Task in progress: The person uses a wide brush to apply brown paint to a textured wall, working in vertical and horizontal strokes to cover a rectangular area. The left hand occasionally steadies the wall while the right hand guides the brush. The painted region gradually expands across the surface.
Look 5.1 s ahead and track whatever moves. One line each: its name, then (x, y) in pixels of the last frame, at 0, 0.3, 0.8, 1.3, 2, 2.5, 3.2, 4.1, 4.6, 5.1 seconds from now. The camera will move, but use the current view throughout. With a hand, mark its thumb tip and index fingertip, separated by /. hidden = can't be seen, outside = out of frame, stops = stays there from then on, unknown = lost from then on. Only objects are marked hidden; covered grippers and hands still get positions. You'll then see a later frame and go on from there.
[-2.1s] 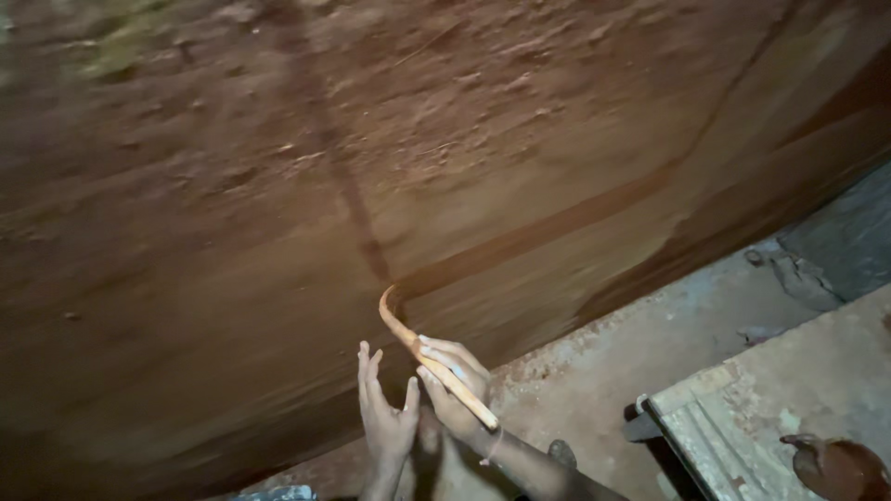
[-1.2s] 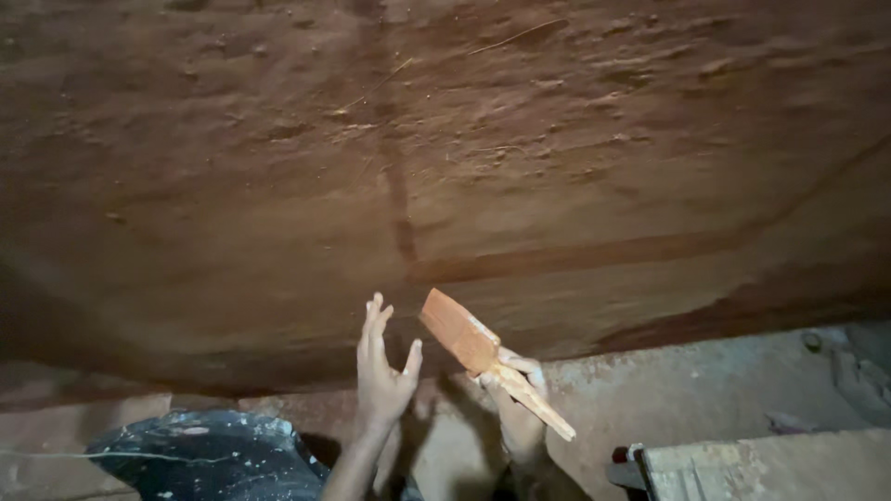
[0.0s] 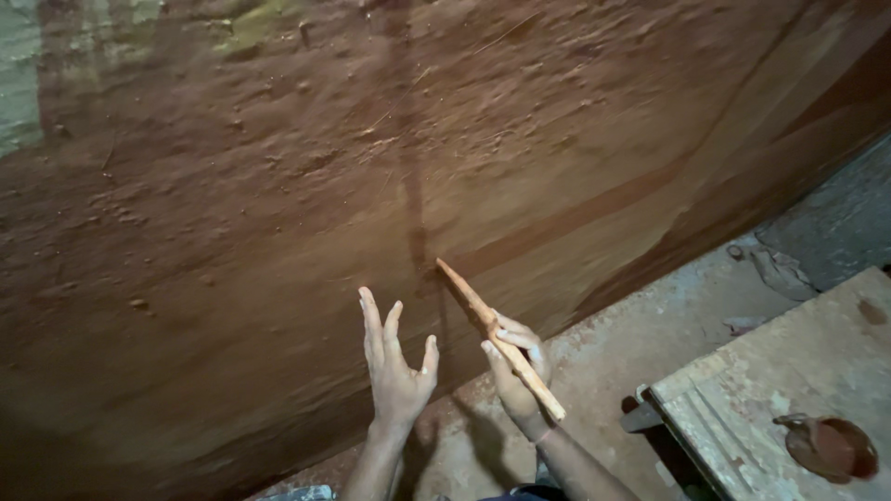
wide wooden-handled paintbrush: (498, 335) (487, 340) (466, 352) (467, 349) (486, 337) (480, 346) (475, 343) (530, 318) (529, 325) (530, 327)
left hand: (431, 340)/(396, 303) (436, 344)/(402, 307) (437, 349)/(403, 311) (437, 349)/(404, 312) (437, 348)/(405, 309) (449, 343)/(415, 301) (454, 345)/(425, 301) (466, 331)/(439, 292) (477, 330)/(450, 293) (487, 327)/(460, 288)
right hand: (487, 347)/(500, 336) (476, 349)/(489, 337) (458, 354)/(469, 344) (455, 353)/(468, 343) (476, 346)/(488, 337) (467, 348)/(481, 340) (465, 348)/(477, 339) (521, 326)/(533, 318) stops

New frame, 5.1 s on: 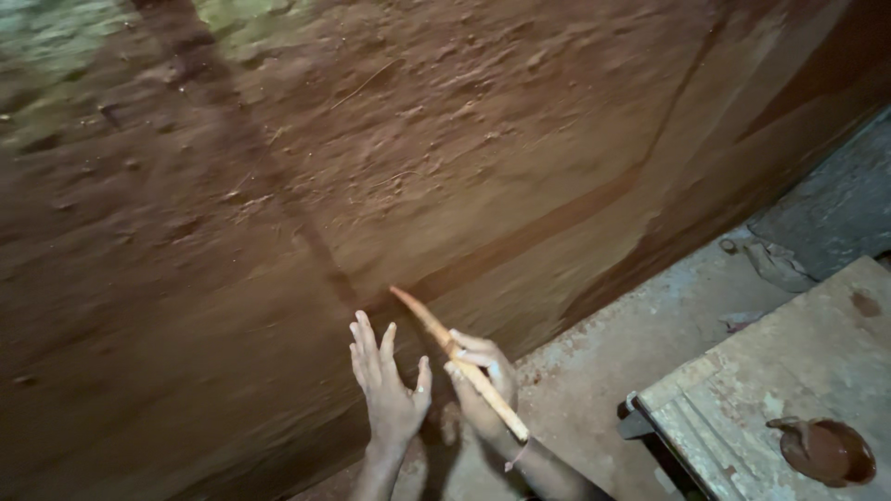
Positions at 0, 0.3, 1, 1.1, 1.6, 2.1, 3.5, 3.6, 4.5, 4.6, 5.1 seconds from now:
wide wooden-handled paintbrush: (461, 359) (507, 335) (497, 335) (470, 350) (524, 319) (551, 304) (558, 311) (554, 312) (582, 296) (591, 290) (602, 278)
left hand: (423, 360)/(388, 324) (428, 362)/(395, 325) (434, 362)/(400, 327) (435, 362)/(399, 329) (440, 359)/(407, 326) (455, 353)/(423, 319) (479, 284)/(479, 249) (481, 284)/(478, 248) (471, 290)/(481, 249) (473, 288)/(479, 247) (464, 289)/(462, 243)
right hand: (452, 363)/(462, 356) (489, 339)/(503, 332) (480, 339)/(493, 332) (457, 355)/(469, 347) (508, 324)/(520, 317) (536, 309)/(549, 302) (548, 315)/(563, 304) (543, 318)/(559, 306) (569, 302)/(585, 294) (572, 296)/(589, 289) (589, 287)/(604, 277)

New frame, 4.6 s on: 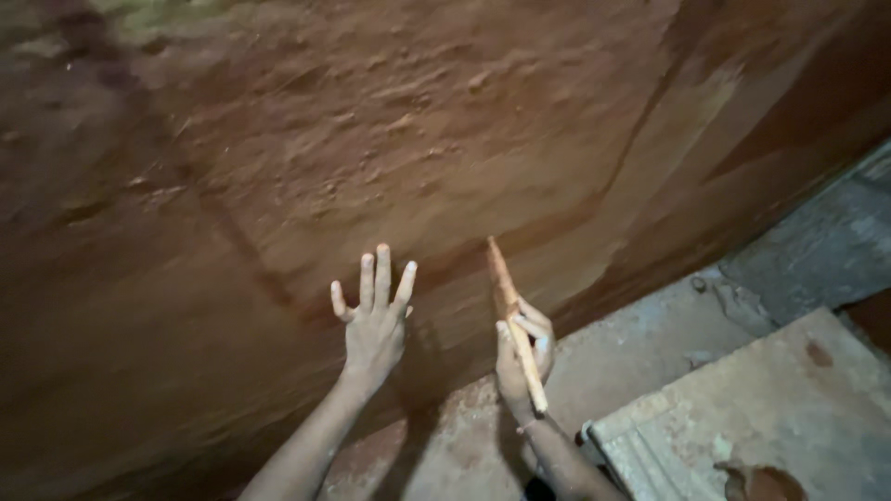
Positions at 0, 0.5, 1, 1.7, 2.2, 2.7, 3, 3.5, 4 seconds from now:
wide wooden-handled paintbrush: (517, 320) (529, 309) (526, 317) (551, 300) (552, 311) (554, 312) (587, 298) (583, 293) (472, 342)
left hand: (405, 306)/(409, 266) (399, 306)/(398, 261) (435, 296)/(430, 254) (448, 302)/(432, 251) (483, 285)/(458, 243) (490, 285)/(460, 245) (490, 286)/(458, 245) (488, 290)/(462, 247) (443, 364)/(396, 328)
right hand: (498, 324)/(514, 319) (516, 317)/(530, 309) (516, 321)/(529, 312) (538, 309)/(554, 300) (542, 313)/(557, 304) (543, 315)/(558, 306) (568, 299)/(587, 291) (568, 298)/(584, 291) (461, 345)/(473, 334)

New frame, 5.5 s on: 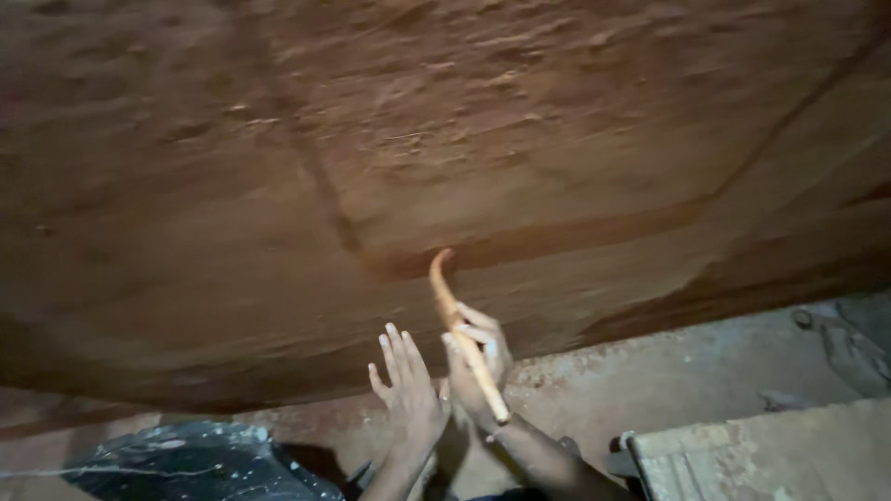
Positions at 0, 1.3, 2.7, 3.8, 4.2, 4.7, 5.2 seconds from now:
wide wooden-handled paintbrush: (461, 335) (585, 318) (657, 314) (640, 320) (659, 322) (682, 318) (685, 324)
left hand: (444, 388)/(403, 335) (535, 296)/(517, 237) (560, 272)/(531, 218) (576, 279)/(551, 220) (579, 281)/(554, 221) (593, 283)/(575, 223) (553, 264)/(584, 217)
right hand: (447, 335)/(462, 328) (572, 320)/(590, 314) (636, 316)/(661, 313) (624, 320)/(648, 315) (640, 323)/(664, 320) (663, 316)/(688, 316) (664, 326)/(691, 325)

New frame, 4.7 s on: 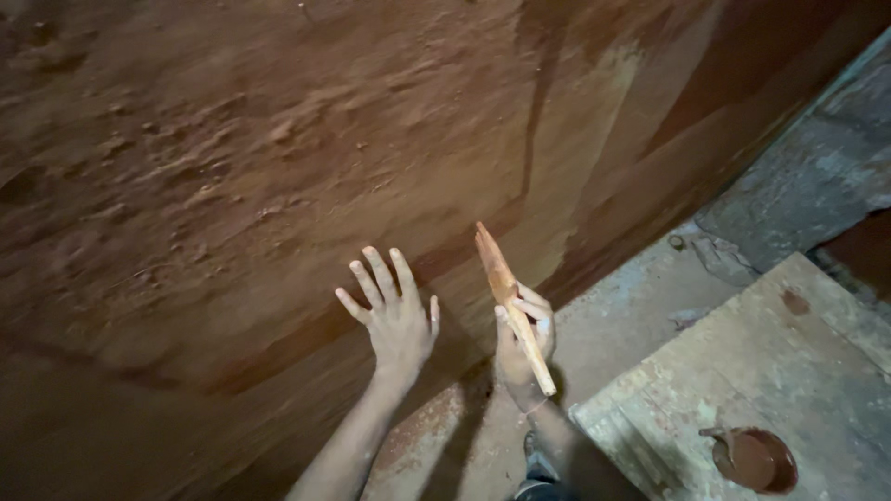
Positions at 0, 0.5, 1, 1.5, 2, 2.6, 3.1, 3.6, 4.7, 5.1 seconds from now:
wide wooden-handled paintbrush: (511, 305) (513, 309) (512, 314) (542, 272) (546, 264) (553, 266) (564, 261) (575, 259) (568, 266) (573, 267)
left hand: (436, 298)/(394, 252) (396, 293)/(401, 243) (404, 292)/(416, 241) (458, 244)/(409, 195) (477, 232)/(422, 186) (476, 244)/(410, 206) (470, 251)/(412, 214) (472, 249)/(411, 217) (479, 246)/(423, 214) (480, 247)/(422, 215)
right hand: (496, 308)/(514, 301) (499, 317)/(517, 309) (501, 320)/(515, 304) (530, 277)/(542, 251) (535, 268)/(545, 240) (546, 275)/(553, 247) (552, 266)/(562, 238) (561, 261)/(572, 235) (561, 272)/(570, 244) (562, 271)/(573, 243)

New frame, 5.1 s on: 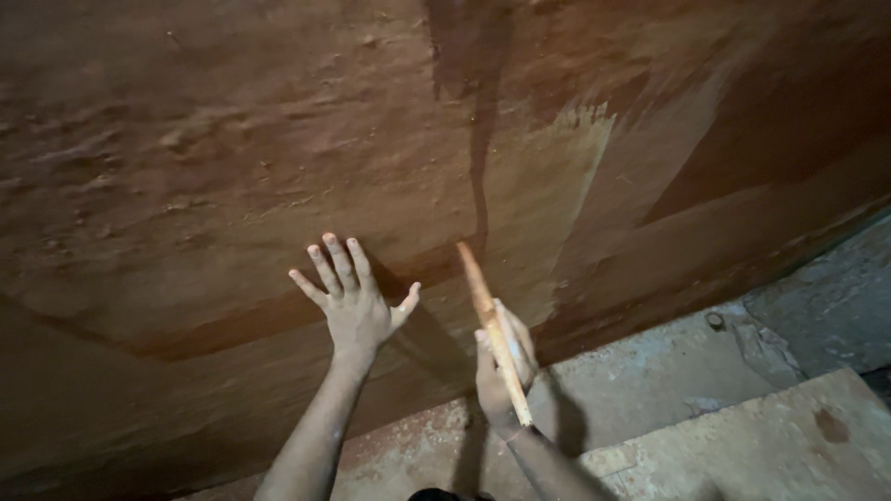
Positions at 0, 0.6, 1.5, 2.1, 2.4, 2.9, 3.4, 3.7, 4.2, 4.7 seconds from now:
wide wooden-handled paintbrush: (493, 328) (491, 316) (221, 388) (97, 427) (78, 423) (81, 418) (88, 421) (55, 427) (90, 419) (62, 429)
left hand: (417, 283)/(349, 238) (402, 316)/(343, 272) (180, 409)/(103, 382) (57, 404)/outside (75, 385)/outside (92, 377)/(5, 321) (97, 374)/(22, 317) (100, 375)/(31, 318) (101, 371)/(33, 321) (115, 372)/(55, 318)
right hand: (482, 330)/(499, 304) (481, 320)/(497, 295) (211, 391)/(220, 361) (89, 432)/(95, 405) (72, 426)/(76, 400) (72, 423)/(82, 395) (76, 424)/(94, 393) (49, 430)/(61, 401) (78, 422)/(95, 392) (55, 429)/(65, 399)

